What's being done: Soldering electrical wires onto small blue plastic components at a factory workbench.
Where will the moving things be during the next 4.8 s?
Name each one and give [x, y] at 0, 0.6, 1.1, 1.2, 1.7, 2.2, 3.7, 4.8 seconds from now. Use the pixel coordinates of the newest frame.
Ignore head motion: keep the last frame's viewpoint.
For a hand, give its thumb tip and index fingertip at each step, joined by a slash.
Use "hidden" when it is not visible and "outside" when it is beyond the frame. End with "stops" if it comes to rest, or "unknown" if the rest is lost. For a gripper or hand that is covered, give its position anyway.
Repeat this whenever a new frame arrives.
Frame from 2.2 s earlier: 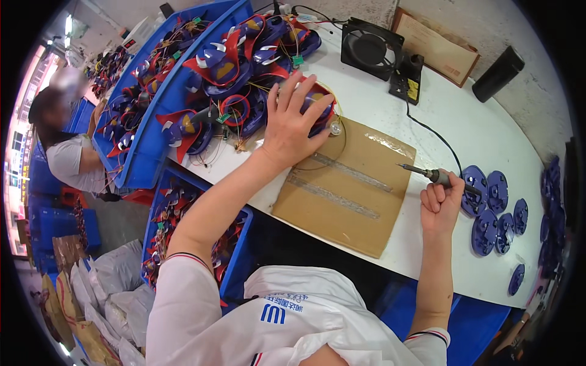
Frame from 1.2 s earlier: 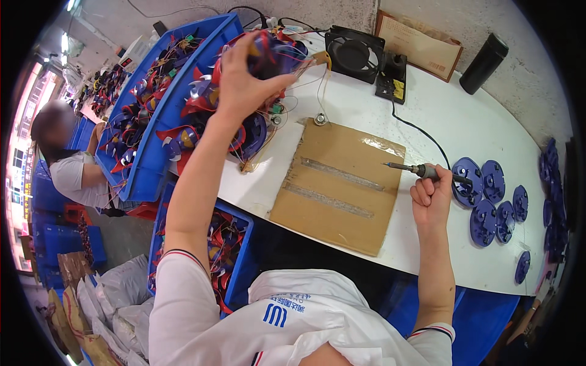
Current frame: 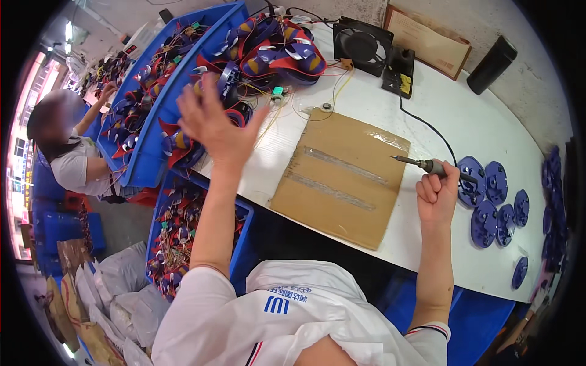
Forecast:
soldering iron: [432, 167] [430, 166] [428, 166] [428, 166] [428, 167] [430, 166] [453, 149] [454, 151]
purple and red wired toy assembly: [300, 62] [300, 62] [300, 62] [300, 62] [293, 62] [296, 42] [294, 56] [294, 56]
left hand: [270, 106]/[240, 74] [238, 99]/[214, 73] [234, 92]/[221, 59] [272, 77]/[266, 43] [302, 87]/[311, 71] [329, 98]/[329, 87] [342, 200]/[349, 140] [177, 230]/[178, 235]

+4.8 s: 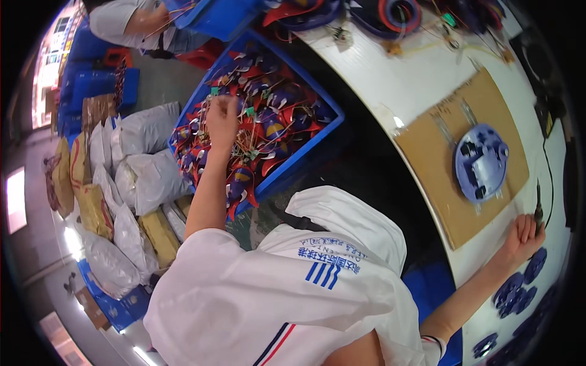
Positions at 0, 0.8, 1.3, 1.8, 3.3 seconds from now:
black finned shell with red ring and wires: hidden hidden [141, 163] [123, 91] [413, 75]
left hand: [230, 102]/[228, 108] [246, 181]/[231, 183] [137, 143]/[149, 141] [108, 75]/[161, 30] [512, 135]/[516, 136]

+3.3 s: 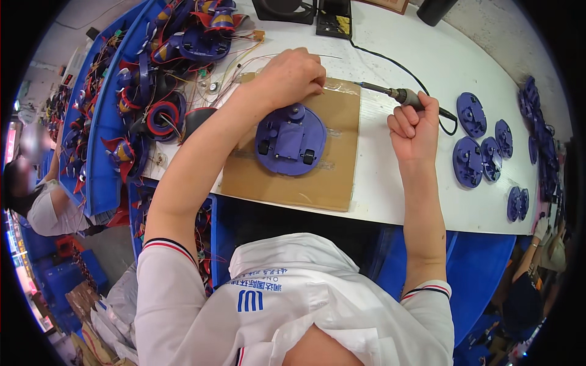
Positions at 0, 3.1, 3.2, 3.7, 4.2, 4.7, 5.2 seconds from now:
soldering iron: [407, 97] [372, 110] [373, 110] [408, 98] [389, 108] [393, 107] [352, 132]
left hand: [314, 80]/[318, 76] [293, 133]/[289, 131] [293, 133]/[289, 131] [319, 66]/[317, 61] [297, 61]/[297, 50] [320, 53]/[319, 49] [256, 159]/[255, 154]
right hand: [422, 95]/[410, 96] [389, 102]/[370, 101] [390, 102]/[371, 101] [423, 95]/[405, 92] [408, 100]/[388, 97] [411, 99]/[390, 94] [371, 116]/[353, 119]

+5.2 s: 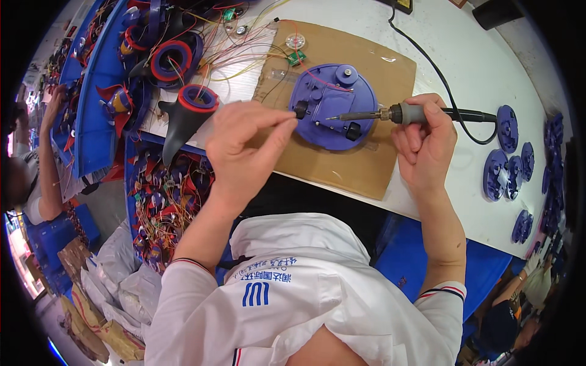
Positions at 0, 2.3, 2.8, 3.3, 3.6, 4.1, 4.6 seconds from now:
soldering iron: [406, 113] [402, 116] [430, 106] [462, 102] [457, 100] [454, 99] [450, 100]
blue round wheeled base: [333, 106] [333, 106] [333, 106] [344, 95] [257, 64] [243, 74] [252, 58]
black finned shell with red ring and wires: [190, 113] [190, 113] [190, 113] [190, 113] [190, 113] [162, 111] [259, 43]
left hand: [289, 123]/[289, 116] [301, 137]/[297, 146] [304, 141]/[300, 140] [339, 119]/[330, 65] [231, 81]/[220, 61] [192, 113]/[152, 88] [282, 79]/[260, 23]
right hand: [430, 103]/[410, 100] [425, 104]/[405, 101] [455, 100]/[429, 89] [476, 103]/[462, 92] [473, 103]/[461, 92] [470, 101]/[455, 91] [467, 98]/[453, 91]

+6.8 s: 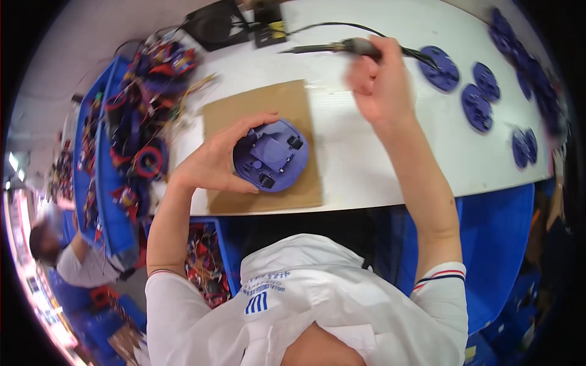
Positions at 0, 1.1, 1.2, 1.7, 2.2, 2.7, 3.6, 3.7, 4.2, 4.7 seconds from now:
soldering iron: [359, 47] [365, 67] [368, 64] [366, 63] [363, 66] [360, 72] [364, 67] [364, 68] [346, 79] [364, 68]
blue round wheeled base: [271, 155] [253, 160] stops
black finned shell with red ring and wires: hidden hidden [221, 295] [215, 288] [118, 311] [51, 212] [170, 143] stops
left hand: [262, 188]/[271, 121] [147, 251]/[151, 249] [156, 272]/[159, 272] [232, 297]/[216, 286] [130, 313]/[105, 304] [63, 195]/[39, 183] [238, 77]/[225, 87] [254, 64]/[240, 79] [103, 93]/[107, 77] [239, 69]/[231, 74]
right hand: [374, 37]/[362, 45] [373, 63]/[367, 69] [376, 61]/[367, 67] [372, 58]/[370, 62] [370, 61]/[368, 66] [370, 63]/[359, 70] [379, 59]/[365, 66] [378, 61]/[369, 68] [361, 70]/[349, 77] [378, 60]/[357, 64]

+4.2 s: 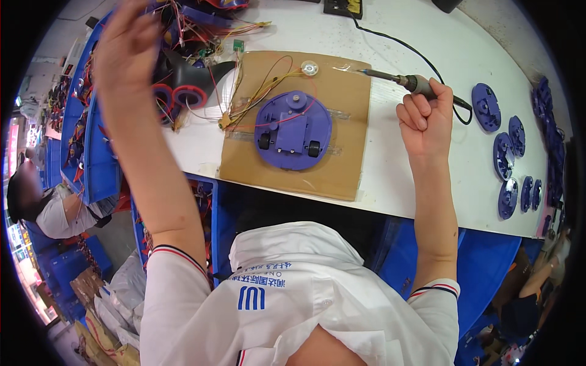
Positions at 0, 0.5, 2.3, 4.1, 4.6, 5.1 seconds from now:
soldering iron: [417, 84] [436, 82] [372, 104] [381, 100] [393, 95] [408, 90]
left hand: [133, 1]/outside [302, 27]/[288, 28] [286, 127]/[286, 127] [290, 127]/[288, 129] [285, 157]/[271, 121] [278, 139]/[259, 103]
right hand: [433, 83]/[421, 84] [451, 81]/[432, 76] [391, 92]/[373, 95] [397, 90]/[377, 90] [408, 86]/[389, 85] [422, 85]/[404, 82]

